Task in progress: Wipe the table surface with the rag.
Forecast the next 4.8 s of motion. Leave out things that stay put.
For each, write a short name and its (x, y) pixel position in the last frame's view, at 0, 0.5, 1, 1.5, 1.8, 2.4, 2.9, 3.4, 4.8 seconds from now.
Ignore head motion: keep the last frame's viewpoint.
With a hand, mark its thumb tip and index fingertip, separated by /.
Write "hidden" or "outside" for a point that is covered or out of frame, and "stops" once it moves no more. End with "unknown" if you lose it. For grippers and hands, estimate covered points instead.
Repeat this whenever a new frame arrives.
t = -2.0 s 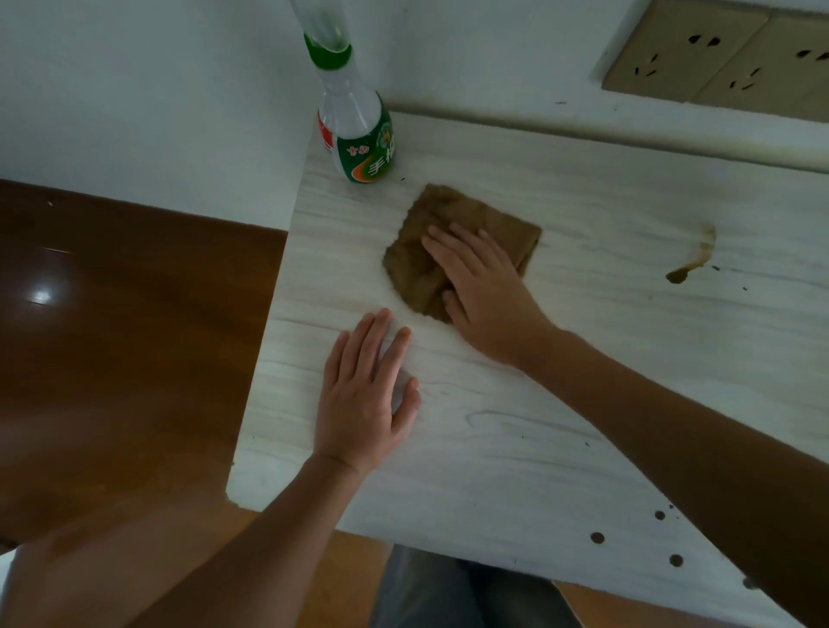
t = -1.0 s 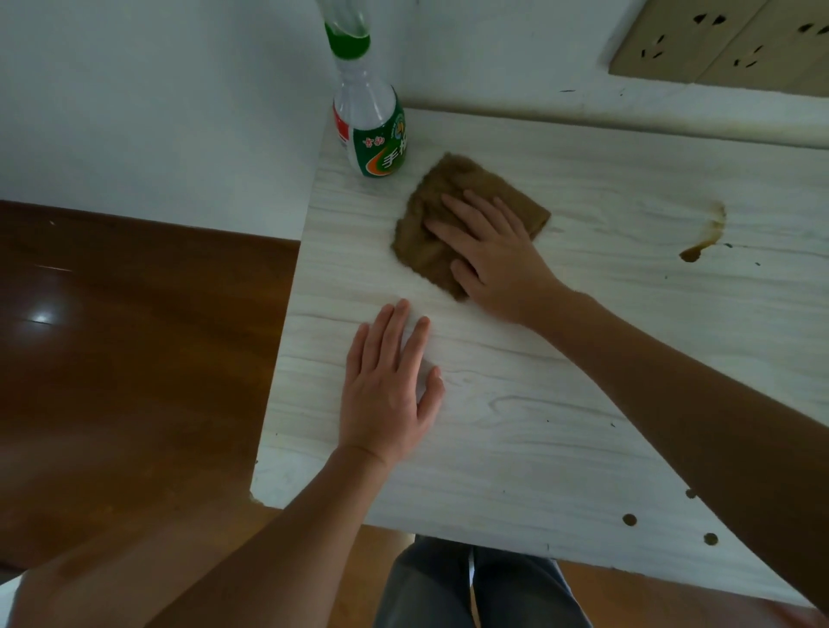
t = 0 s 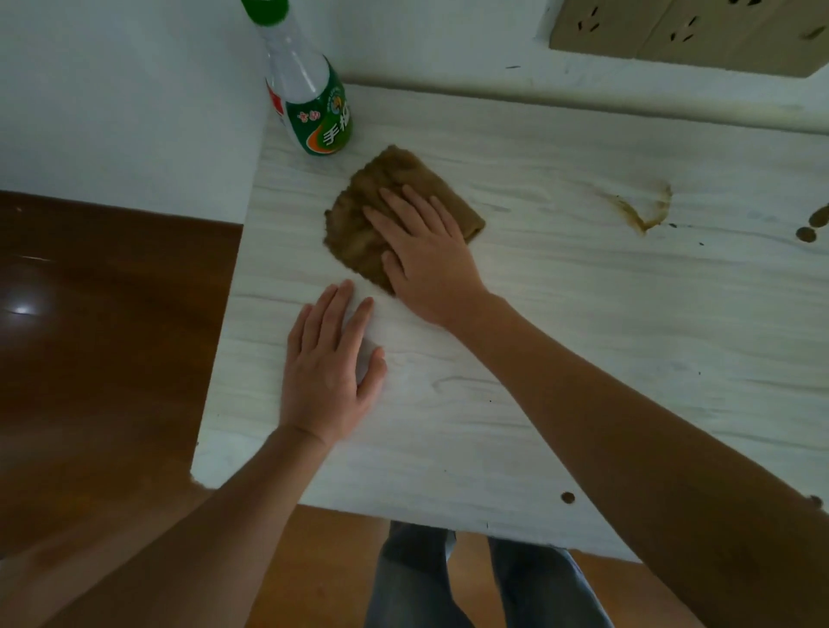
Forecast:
brown rag: (400, 220) (365, 241) (525, 432) (493, 344) (633, 358) (686, 200) (684, 244) (573, 256) (633, 226)
left hand: (375, 345)/(361, 298) (350, 337)/(338, 308) (343, 370)/(328, 326) (346, 365)/(331, 325) (483, 345)/(474, 299) (502, 337)/(490, 291) stops
right hand: (391, 255)/(378, 216) (366, 283)/(339, 249) (504, 471)/(497, 414) (467, 374)/(472, 324) (598, 381)/(624, 332) (653, 217)/(675, 171) (658, 276)/(661, 226) (553, 299)/(544, 250) (628, 257)/(618, 215)

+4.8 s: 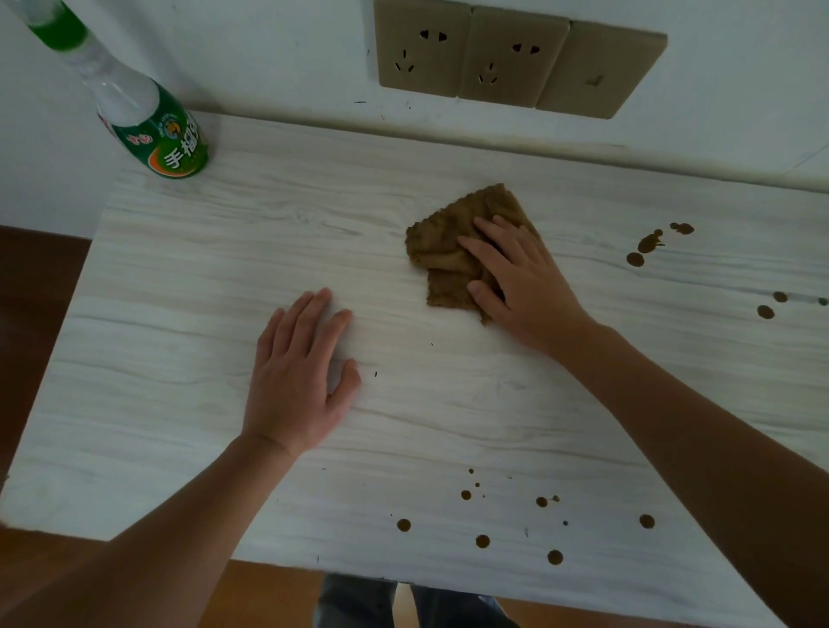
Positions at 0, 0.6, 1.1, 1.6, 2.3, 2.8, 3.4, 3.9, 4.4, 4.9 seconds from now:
brown rag: (477, 250) (453, 247) (428, 410) (376, 335) (425, 430) (346, 474) (595, 484) (554, 507) (657, 482) (554, 458)
left hand: (348, 359)/(339, 311) (350, 359)/(340, 311) (334, 357)/(331, 315) (211, 418)/(214, 367) (210, 418)/(212, 372) (212, 420)/(215, 372) (423, 446)/(415, 397) (418, 443)/(414, 394) stops
right hand: (471, 279)/(466, 240) (437, 274)/(446, 231) (406, 448)/(420, 389) (352, 361)/(373, 309) (408, 459)/(430, 403) (332, 518)/(343, 455) (559, 512)/(589, 457) (539, 544)/(557, 483) (634, 509)/(660, 455) (542, 499)/(547, 439)

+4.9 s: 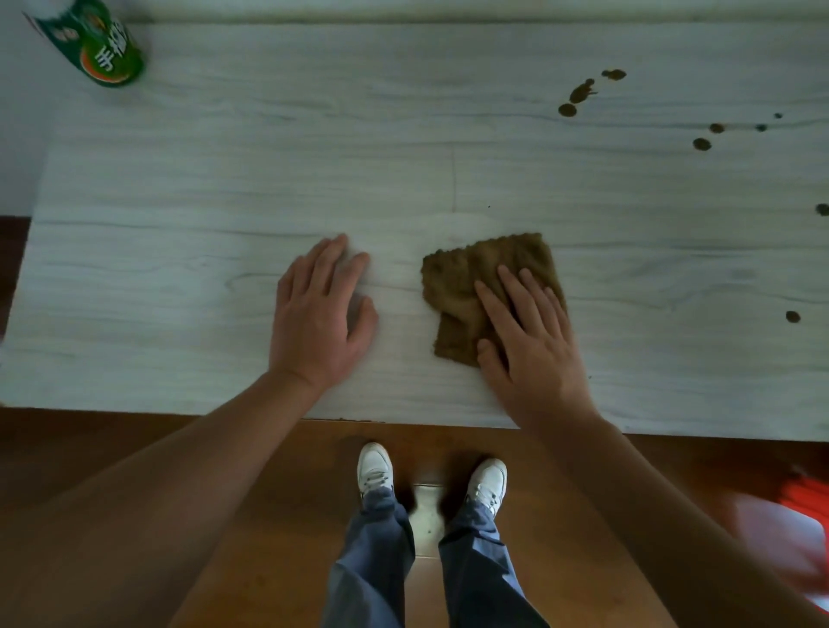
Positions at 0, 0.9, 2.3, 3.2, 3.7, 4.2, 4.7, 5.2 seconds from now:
brown rag: (495, 300) (450, 242) (477, 198) (495, 292) (390, 366) (500, 365) (655, 327) (724, 209)
left hand: (363, 299)/(357, 257) (364, 297)/(355, 253) (363, 295)/(355, 252) (367, 295)/(361, 253) (289, 346)/(295, 302) (371, 339)/(367, 294) (507, 261)/(497, 217) (517, 233)/(503, 190)
right hand: (487, 339)/(488, 284) (444, 281)/(443, 227) (465, 233)/(468, 182) (472, 313)/(494, 262) (362, 393)/(372, 342) (490, 390)/(508, 341) (640, 344)/(666, 297) (704, 227)/(730, 180)

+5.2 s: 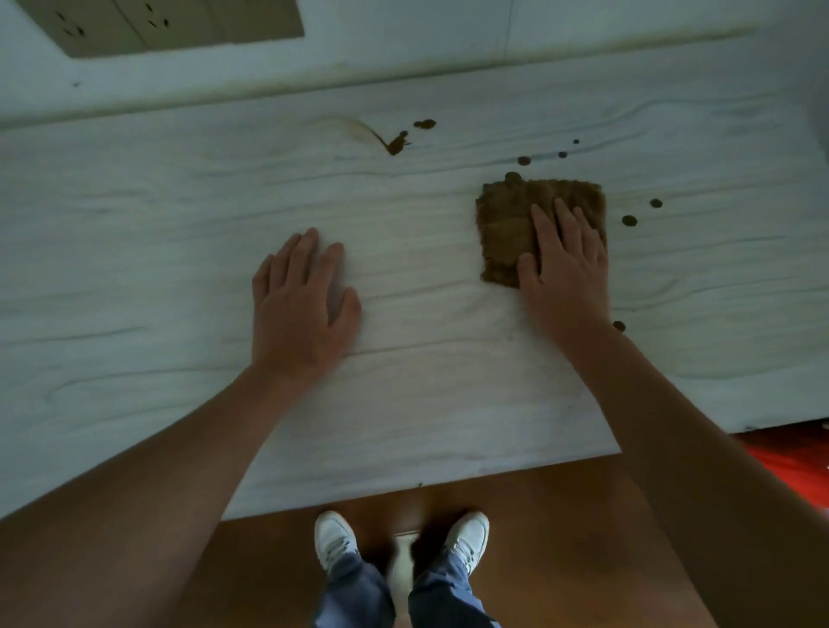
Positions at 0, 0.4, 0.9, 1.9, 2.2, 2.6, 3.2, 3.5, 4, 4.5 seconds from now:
brown rag: (541, 234) (470, 154) (391, 182) (447, 150) (346, 138) (443, 115) (380, 156) (312, 165) (330, 129) (351, 175)
left hand: (348, 291)/(333, 249) (346, 291)/(329, 248) (347, 291)/(331, 247) (347, 291)/(331, 250) (347, 291)/(331, 250) (346, 291)/(329, 249) (348, 290)/(331, 248) (347, 291)/(329, 249) (348, 292)/(331, 250) (329, 292)/(320, 260)
right hand: (528, 254)/(542, 207) (453, 173)/(465, 129) (385, 209)/(379, 169) (442, 176)/(443, 133) (337, 163)/(334, 121) (439, 138)/(442, 99) (369, 183)/(361, 146) (319, 195)/(299, 172) (317, 147)/(314, 111) (351, 205)/(345, 163)

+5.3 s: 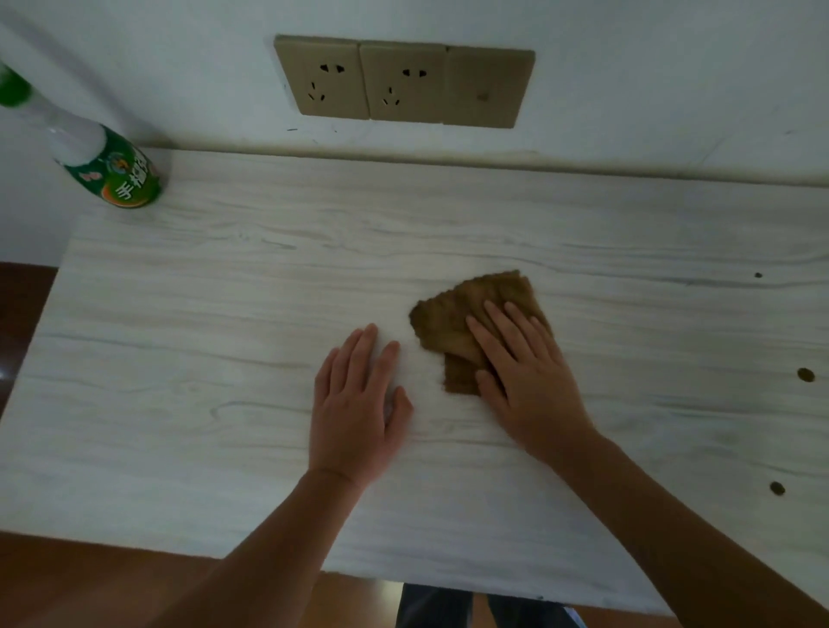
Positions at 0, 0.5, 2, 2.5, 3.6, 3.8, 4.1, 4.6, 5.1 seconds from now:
brown rag: (484, 333) (498, 240) outside (748, 281) (626, 230) (734, 225) (754, 237) (704, 274) (660, 217)
left hand: (396, 388)/(387, 343) (395, 387)/(387, 343) (655, 386)/(640, 342) (655, 382)/(638, 338) stops
right hand: (482, 369)/(478, 321) (477, 265)/(493, 223) (814, 422)/outside (717, 301)/(745, 257) (624, 256)/(618, 213) (723, 252)/(730, 209) (727, 263)/(743, 221) (713, 311)/(694, 268) (644, 249)/(641, 206)

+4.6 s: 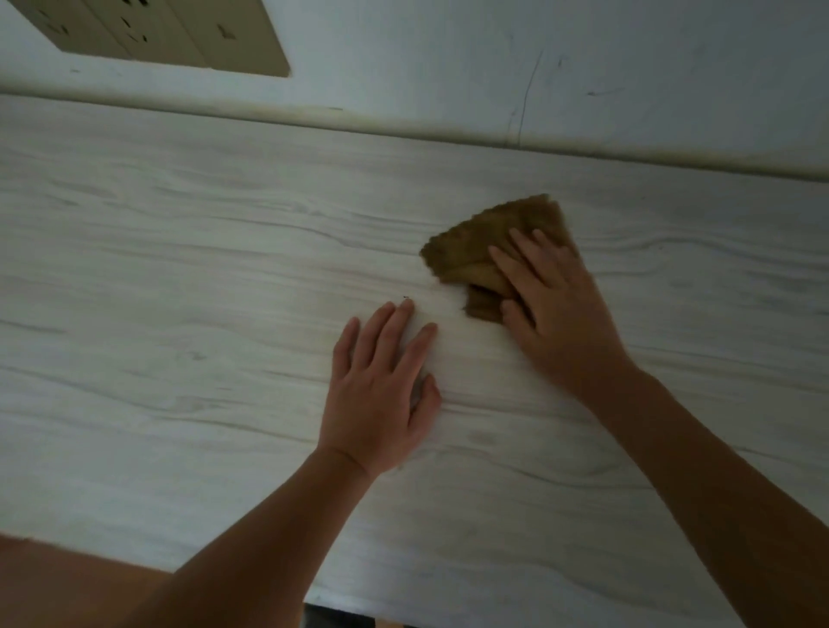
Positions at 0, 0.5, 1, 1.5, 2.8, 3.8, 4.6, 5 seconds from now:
brown rag: (505, 258) (472, 191) (694, 215) (769, 232) (747, 317) (503, 369) (488, 562) (335, 531)
left hand: (425, 375)/(422, 325) (425, 375)/(422, 325) (426, 376)/(420, 326) (426, 376)/(418, 325) (426, 378)/(420, 326) (237, 449)/(240, 396) (236, 450)/(239, 400) (243, 453)/(243, 398)
right hand: (507, 300)/(501, 250) (449, 226)/(459, 178) (675, 243)/(699, 197) (740, 256)/(773, 214) (706, 344)/(747, 300) (469, 392)/(508, 342) (456, 577)/(494, 519) (305, 572)/(321, 506)

